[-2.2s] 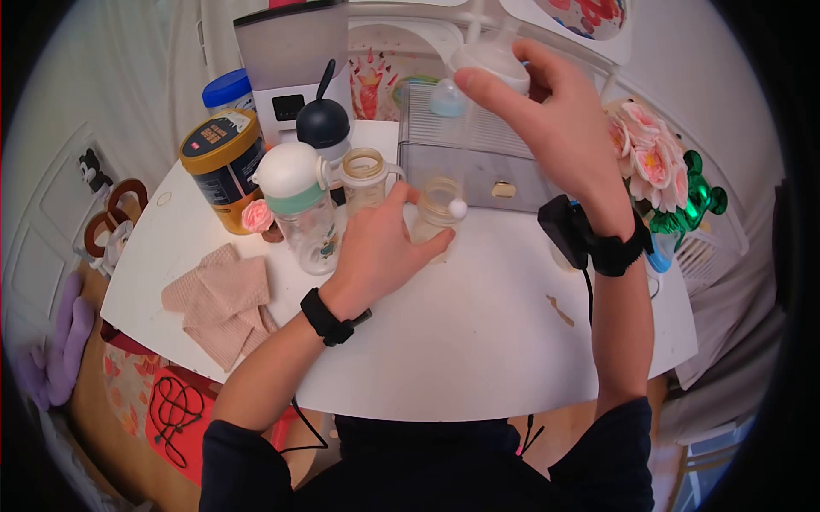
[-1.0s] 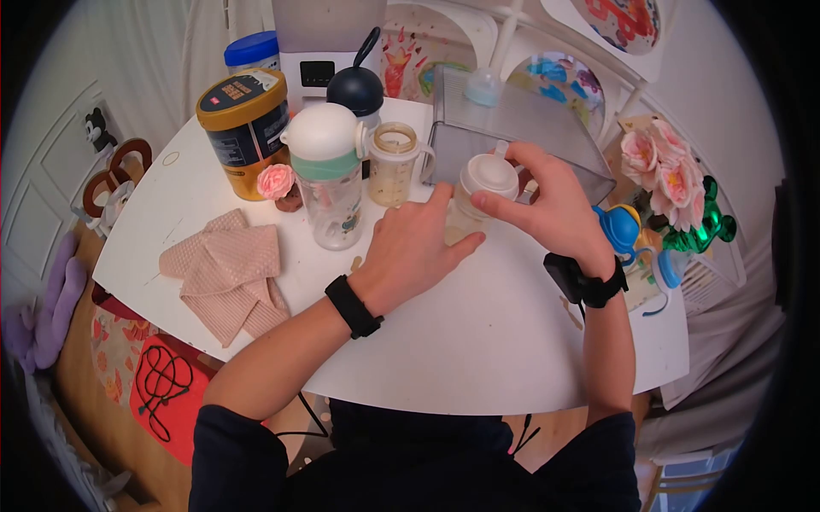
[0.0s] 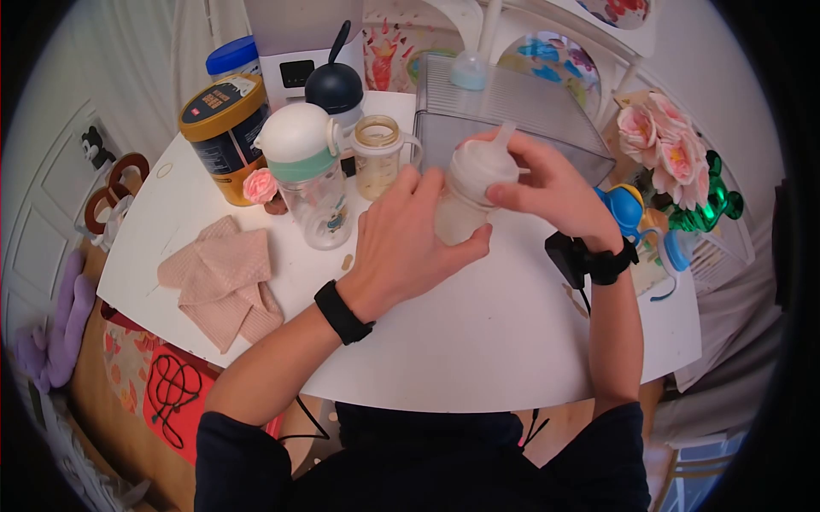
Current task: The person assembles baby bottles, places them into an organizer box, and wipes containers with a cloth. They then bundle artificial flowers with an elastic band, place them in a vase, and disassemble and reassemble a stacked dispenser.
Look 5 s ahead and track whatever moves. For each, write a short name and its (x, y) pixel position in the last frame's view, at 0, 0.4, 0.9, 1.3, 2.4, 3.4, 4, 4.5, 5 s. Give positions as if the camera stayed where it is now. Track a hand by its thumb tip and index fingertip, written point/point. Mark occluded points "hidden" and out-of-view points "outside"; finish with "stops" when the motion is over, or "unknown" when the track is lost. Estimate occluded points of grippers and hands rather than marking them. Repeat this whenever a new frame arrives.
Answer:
white straw lid: (484, 166) (504, 153) (512, 156) (522, 130) (641, 82) (647, 87) (605, 82) (499, 185) (484, 210)
baby bottle without handles: (459, 212) (464, 203) (471, 197) (482, 193) (547, 224) (529, 233) stops
baby bottle with white handles: (377, 156) (377, 156) (377, 156) (377, 156) (377, 156) (435, 204) (463, 230) (464, 235) (459, 241)
left hand: (474, 233)/(439, 195) (481, 228)/(453, 167) (468, 222)/(449, 160) (492, 227)/(466, 195) (522, 257)/(512, 197) (454, 200)/(442, 129) (471, 260)/(465, 180) (474, 274)/(465, 207) (473, 272)/(459, 218)
right hand: (483, 192)/(465, 150) (503, 171)/(486, 146) (489, 150)/(509, 200) (514, 127)/(503, 146) (622, 74)/(616, 108) (617, 69)/(623, 114) (594, 98)/(624, 149) (486, 212)/(507, 180) (481, 242)/(490, 193)

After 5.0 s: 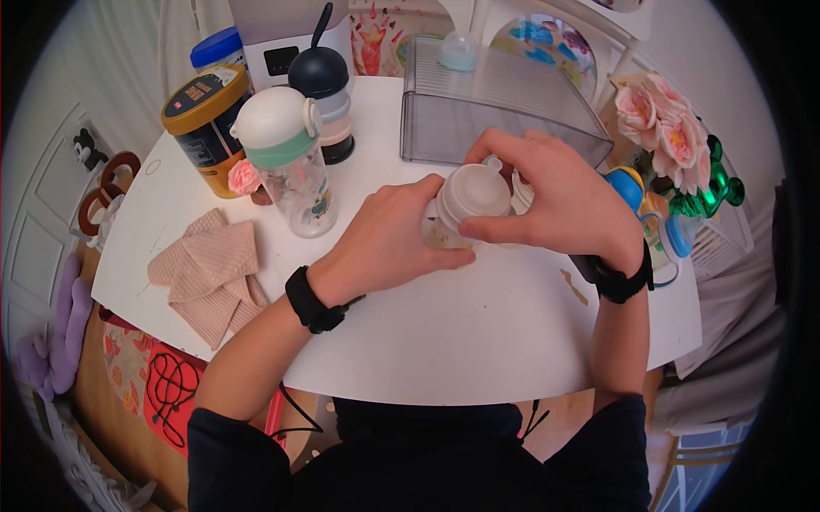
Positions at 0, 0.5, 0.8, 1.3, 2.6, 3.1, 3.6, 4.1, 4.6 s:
white straw lid: (477, 193) (476, 190) (472, 187) (472, 190) (471, 192) (472, 190) (470, 192) (470, 190) (487, 155)
baby bottle with white handles: (452, 227) (451, 230) (448, 223) (450, 222) (451, 225) (452, 226) (450, 226) (451, 226) (449, 189)
left hand: (467, 258)/(451, 202) (465, 257)/(451, 195) (463, 252)/(449, 190) (463, 254)/(450, 196) (464, 256)/(449, 197) (463, 257)/(449, 194) (466, 255)/(450, 197) (463, 255)/(448, 192) (472, 223)/(450, 154)
right hand: (474, 227)/(483, 175) (458, 213)/(504, 180) (460, 214)/(492, 173) (485, 222)/(462, 164) (489, 222)/(459, 170) (465, 218)/(490, 171) (463, 214)/(491, 161) (452, 217)/(497, 175) (486, 179)/(487, 136)

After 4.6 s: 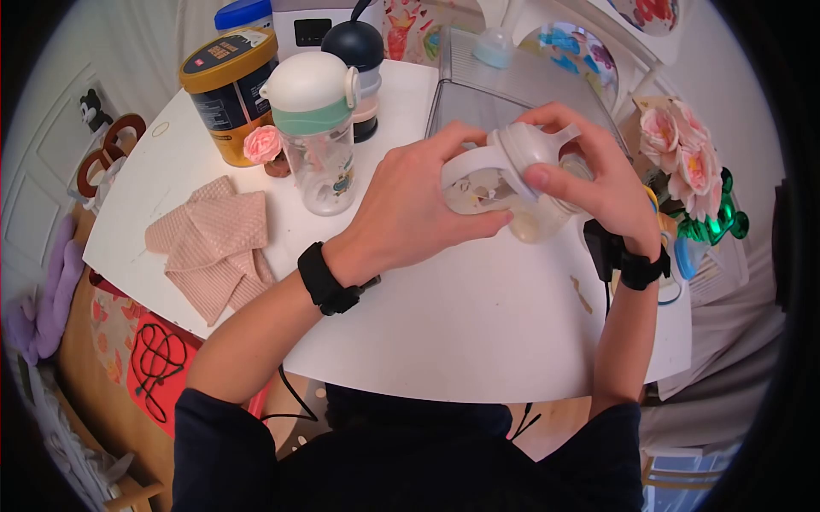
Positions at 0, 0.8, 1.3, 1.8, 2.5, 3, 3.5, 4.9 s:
white straw lid: (527, 154) (528, 141) (448, 108) (383, 102) stops
baby bottle with white handles: (479, 182) (484, 181) (436, 155) (379, 149) stops
light blue nipple top with clear cap: (493, 47) (493, 47) (493, 47) (493, 47) (500, 51) (597, 151) (575, 168) (565, 173)
left hand: (501, 219)/(485, 147) (507, 213)/(483, 125) (506, 238)/(494, 228) (514, 252)/(484, 260) (508, 240)/(486, 248) (498, 227)/(484, 225) (546, 227)/(535, 172) (549, 233)/(539, 177)
right hand: (523, 177)/(525, 135) (509, 124)/(529, 143) (420, 115)/(471, 107) (362, 114)/(422, 92) (486, 60)/(503, 33) (584, 170)/(603, 138) (562, 186)/(581, 139) (570, 198)/(578, 147)

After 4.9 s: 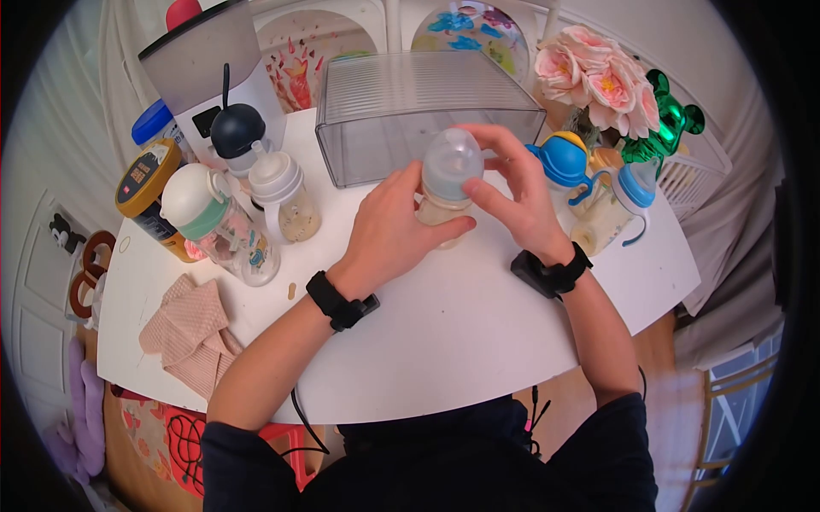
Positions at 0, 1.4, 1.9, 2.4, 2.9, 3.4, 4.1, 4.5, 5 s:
baby bottle without handles: (442, 215) (443, 217) (444, 217) (444, 216) (445, 217) (445, 217) (448, 225) (449, 213) (459, 225)
light blue nipple top with clear cap: (452, 164) (454, 166) (453, 169) (457, 167) (458, 167) (454, 169) (461, 178) (467, 163) (477, 171)
left hand: (467, 226)/(440, 175) (467, 229)/(442, 178) (469, 230)/(443, 176) (471, 233)/(433, 194) (471, 233)/(437, 194) (467, 233)/(438, 191) (472, 243)/(444, 207) (473, 239)/(443, 206) (478, 247)/(450, 206)
right hand: (462, 187)/(457, 131) (449, 193)/(474, 118) (449, 195)/(452, 132) (448, 191)/(457, 142) (441, 196)/(456, 140) (432, 201)/(453, 146) (441, 209)/(444, 157) (426, 182)/(461, 131) (451, 177)/(469, 139)

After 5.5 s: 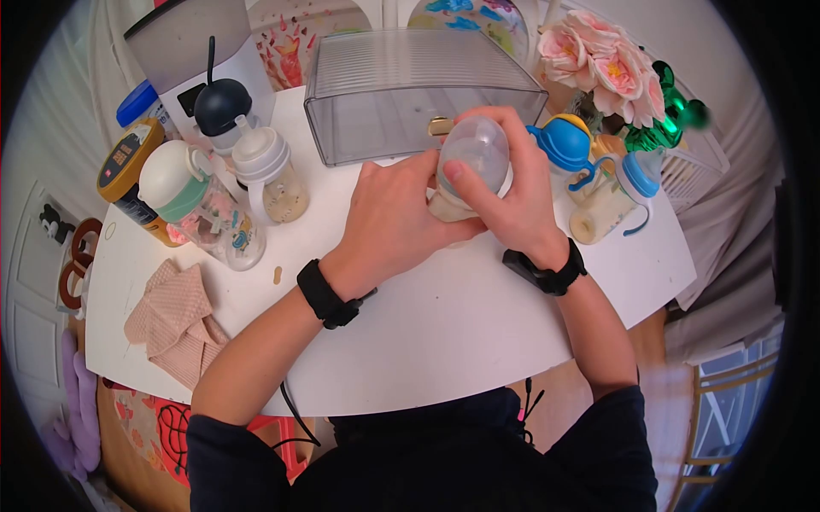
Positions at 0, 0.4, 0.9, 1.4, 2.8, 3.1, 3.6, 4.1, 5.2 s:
baby bottle without handles: (452, 207) (452, 208) (450, 206) (449, 207) (449, 212) (452, 208) (430, 191) (428, 190) (415, 187)
light blue nipple top with clear cap: (473, 156) (474, 156) (473, 158) (471, 159) (465, 161) (469, 160) (426, 139) (428, 137) (402, 152)
left hand: (473, 232)/(444, 189) (471, 232)/(445, 190) (473, 228)/(444, 190) (469, 231)/(443, 191) (469, 232)/(441, 184) (462, 224)/(451, 177) (451, 205)/(415, 158) (455, 205)/(411, 162) (430, 208)/(400, 167)
right hand: (446, 168)/(465, 127) (451, 167)/(467, 121) (447, 171)/(464, 125) (447, 173)/(465, 123) (447, 178)/(450, 125) (445, 208)/(461, 126) (475, 154)/(482, 128) (514, 118)/(519, 124) (450, 167)/(441, 122)

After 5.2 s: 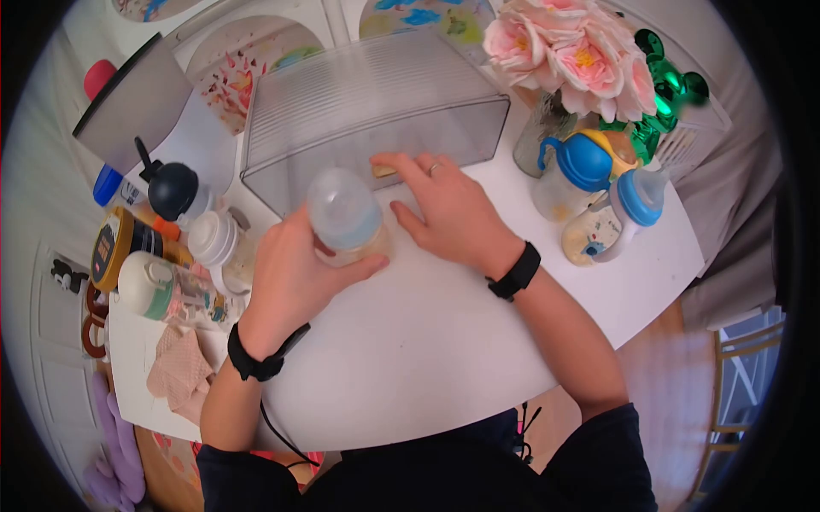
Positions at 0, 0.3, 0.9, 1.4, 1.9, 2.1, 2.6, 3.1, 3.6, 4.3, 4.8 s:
baby bottle without handles: (363, 243) (363, 248) (367, 263) (370, 255) (367, 267) (375, 286) (312, 346) (264, 333) (255, 319) (237, 271) hidden
light blue nipple top with clear cap: (343, 209) (339, 220) (362, 249) (367, 222) (374, 236) (388, 252) (329, 330) (227, 346) (214, 333) (199, 281) hidden
clear organizer box drawer: (378, 147) (378, 147) (372, 157) (368, 155) (373, 158) (370, 169) (368, 178) (378, 193) (390, 233) stops
left hand: (380, 264)/(345, 222) (383, 263)/(355, 221) (384, 267)/(348, 226) (386, 264)/(356, 217) (387, 270)/(352, 223) (394, 290)/(363, 248) (333, 354)/(307, 299) (276, 361)/(240, 323) (270, 344)/(236, 333) (222, 312)/(201, 299) (336, 190)/(328, 152)
right hand: (402, 208)/(382, 163) (403, 219)/(380, 161) (404, 227)/(378, 158) (404, 231)/(380, 156) (397, 227)/(383, 173) (402, 224)/(390, 185) (420, 229)/(398, 213) (412, 249)/(402, 231) (440, 291)/(415, 273) (437, 341)/(414, 285) (429, 328)/(411, 277)

